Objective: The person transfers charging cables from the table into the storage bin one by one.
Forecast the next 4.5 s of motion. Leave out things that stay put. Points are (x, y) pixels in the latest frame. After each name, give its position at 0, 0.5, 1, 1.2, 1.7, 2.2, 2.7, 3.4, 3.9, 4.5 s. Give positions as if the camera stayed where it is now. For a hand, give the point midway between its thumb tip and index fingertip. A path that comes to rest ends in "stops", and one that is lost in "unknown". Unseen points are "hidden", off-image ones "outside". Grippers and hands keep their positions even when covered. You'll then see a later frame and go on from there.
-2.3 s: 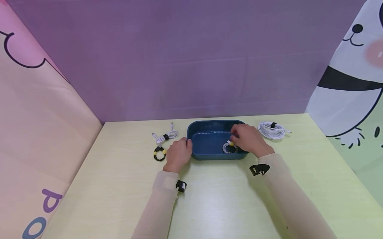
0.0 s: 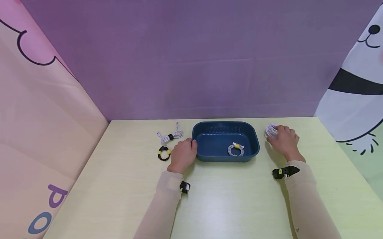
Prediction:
large white coiled cable with black strap: (277, 132) (277, 132) (277, 132) (277, 133) (276, 133) (275, 132) (274, 130) (272, 126) stops

